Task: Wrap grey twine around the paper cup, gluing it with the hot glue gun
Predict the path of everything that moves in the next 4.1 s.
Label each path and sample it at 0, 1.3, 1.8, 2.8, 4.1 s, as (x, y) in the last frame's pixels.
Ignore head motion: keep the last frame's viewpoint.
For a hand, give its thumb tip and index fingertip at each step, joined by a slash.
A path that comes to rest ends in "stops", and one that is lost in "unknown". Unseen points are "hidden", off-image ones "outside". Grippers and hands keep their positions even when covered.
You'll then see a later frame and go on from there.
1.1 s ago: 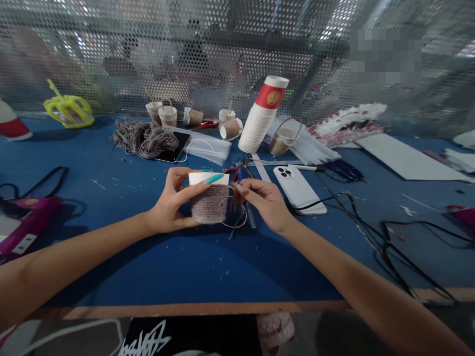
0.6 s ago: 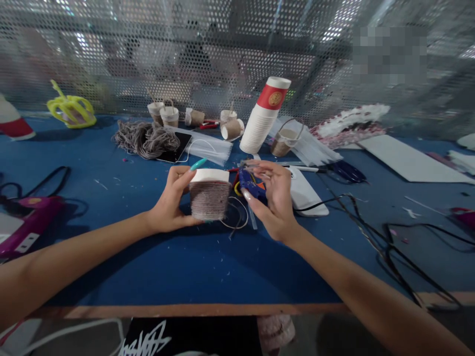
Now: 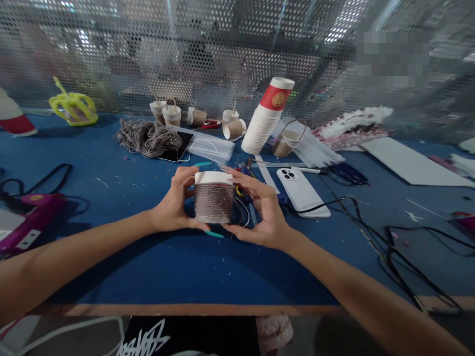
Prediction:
left hand: (210, 234)/(198, 171) (211, 222)/(202, 198) (211, 225)/(203, 203) (215, 229)/(193, 194) (211, 215)/(203, 171)
right hand: (225, 227)/(237, 184) (224, 229)/(238, 194) (224, 230)/(242, 191) (226, 223)/(230, 189) (225, 218)/(241, 176)

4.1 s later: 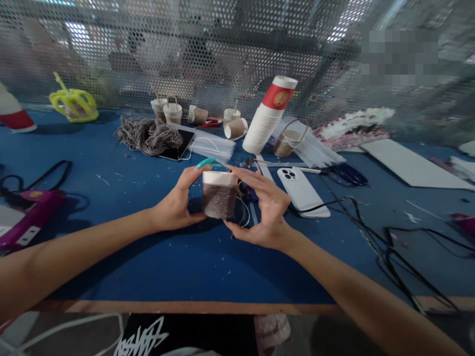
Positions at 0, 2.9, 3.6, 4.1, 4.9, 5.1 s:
left hand: (211, 214)/(204, 169) (208, 218)/(192, 204) (211, 217)/(192, 203) (209, 218)/(195, 208) (213, 221)/(205, 171) (213, 213)/(209, 169)
right hand: (226, 217)/(243, 175) (225, 219)/(225, 196) (225, 221)/(229, 198) (224, 220)/(225, 198) (222, 220)/(239, 172) (233, 221)/(244, 169)

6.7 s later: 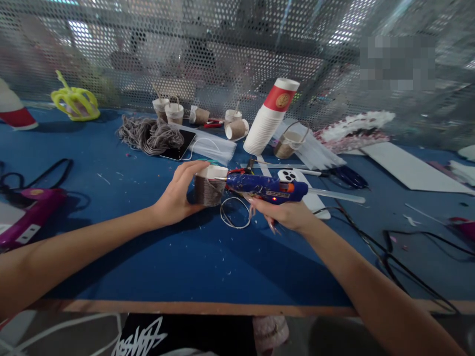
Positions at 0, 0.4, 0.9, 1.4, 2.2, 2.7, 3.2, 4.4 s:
blue hot glue gun: (267, 187) (264, 190) (264, 189) (267, 188) (271, 184) (275, 182) (278, 182) (282, 181)
left hand: (209, 200)/(210, 165) (211, 200)/(212, 167) (210, 199)/(213, 168) (208, 197)/(210, 165) (208, 199)/(203, 162) (209, 199)/(199, 163) (209, 201)/(196, 161) (208, 208)/(193, 163)
right hand: (243, 200)/(253, 208) (244, 200)/(253, 214) (245, 199)/(250, 208) (247, 200)/(262, 214) (251, 195)/(274, 215) (256, 194)/(273, 210) (259, 195)/(271, 205) (264, 196)/(278, 211)

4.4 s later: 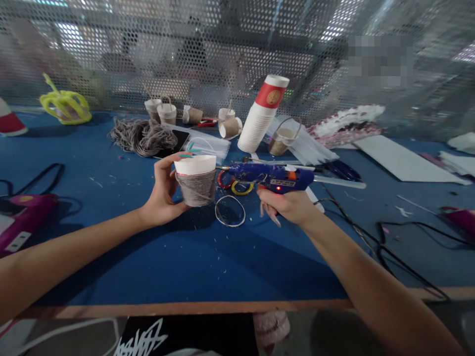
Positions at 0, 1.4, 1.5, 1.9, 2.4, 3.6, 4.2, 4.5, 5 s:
twine-wrapped paper cup: (197, 181) (202, 182) (203, 182) (206, 188) (209, 192) (210, 194) (213, 198) stops
blue hot glue gun: (272, 177) (242, 184) stops
left hand: (201, 207)/(183, 162) (203, 207)/(185, 158) (203, 207)/(185, 158) (204, 210)/(192, 163) (206, 214)/(198, 165) (204, 216)/(203, 185) (204, 222)/(203, 187) (203, 222)/(200, 192) (206, 222)/(189, 193)
right hand: (256, 193)/(271, 207) (225, 196)/(224, 183) (229, 191)/(231, 181) (248, 175)/(254, 172) (262, 170)/(264, 162) (240, 177)/(248, 175) (244, 184)/(239, 165) (233, 190)/(228, 174) (232, 192)/(227, 176)

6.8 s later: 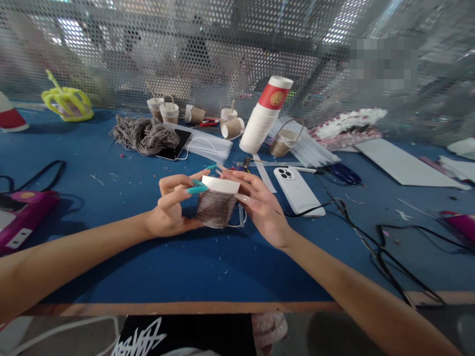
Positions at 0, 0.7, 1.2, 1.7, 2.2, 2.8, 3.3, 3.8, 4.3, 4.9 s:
left hand: (210, 223)/(188, 195) (205, 222)/(187, 183) (207, 221)/(191, 182) (208, 222)/(197, 170) (207, 222)/(185, 182) (205, 223)/(187, 187) (204, 223)/(192, 187) (204, 223)/(193, 189) (203, 224)/(189, 190) (202, 223)/(188, 187)
right hand: (238, 194)/(234, 175) (246, 192)/(235, 174) (244, 189)/(235, 174) (221, 225)/(231, 168) (222, 222)/(227, 192) (222, 224)/(228, 191) (224, 226)/(231, 189) stops

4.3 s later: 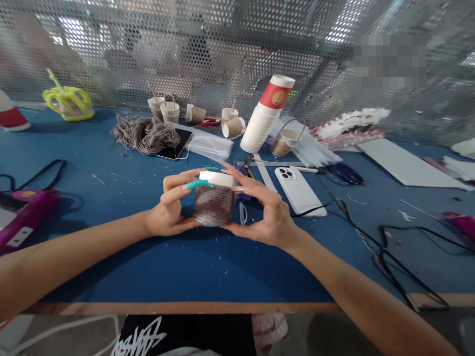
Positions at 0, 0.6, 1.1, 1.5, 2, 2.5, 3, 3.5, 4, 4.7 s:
twine-wrapped paper cup: (215, 200) (215, 199) (215, 199) (216, 199) (217, 195) (217, 197) (216, 198) (216, 197) (208, 186) (203, 178)
blue hot glue gun: (248, 188) (248, 188) (248, 188) (248, 188) (248, 188) (248, 188) (248, 188) (248, 188) (248, 188) (278, 167)
left hand: (203, 224)/(190, 189) (202, 223)/(188, 187) (204, 223)/(190, 185) (205, 222)/(189, 185) (207, 221)/(193, 178) (208, 222)/(202, 176) (207, 226)/(194, 175) (210, 216)/(205, 170) (200, 205)/(202, 168) (200, 195)/(196, 159)
right hand: (224, 222)/(237, 189) (222, 224)/(234, 191) (222, 224)/(240, 190) (222, 225)/(240, 190) (224, 220)/(238, 184) (226, 218)/(234, 186) (224, 222)/(247, 177) (223, 221)/(235, 178) (256, 195)/(261, 168) (261, 177)/(265, 183)

